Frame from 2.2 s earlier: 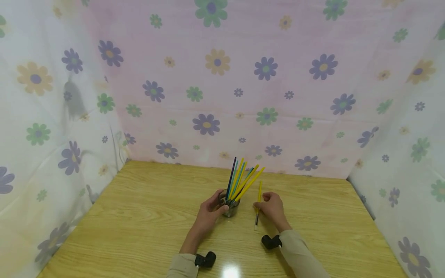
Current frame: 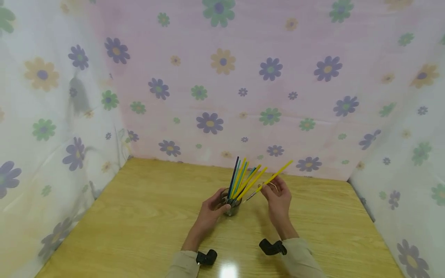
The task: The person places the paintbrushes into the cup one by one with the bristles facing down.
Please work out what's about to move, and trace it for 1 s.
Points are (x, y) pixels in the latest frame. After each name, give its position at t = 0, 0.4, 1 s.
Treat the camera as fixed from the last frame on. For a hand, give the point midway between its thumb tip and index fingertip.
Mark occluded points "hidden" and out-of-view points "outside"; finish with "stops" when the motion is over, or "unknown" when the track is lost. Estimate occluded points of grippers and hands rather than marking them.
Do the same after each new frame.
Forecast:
yellow paintbrush: (268, 182) (256, 180) (249, 180)
right hand: (262, 181) (249, 181) (244, 184)

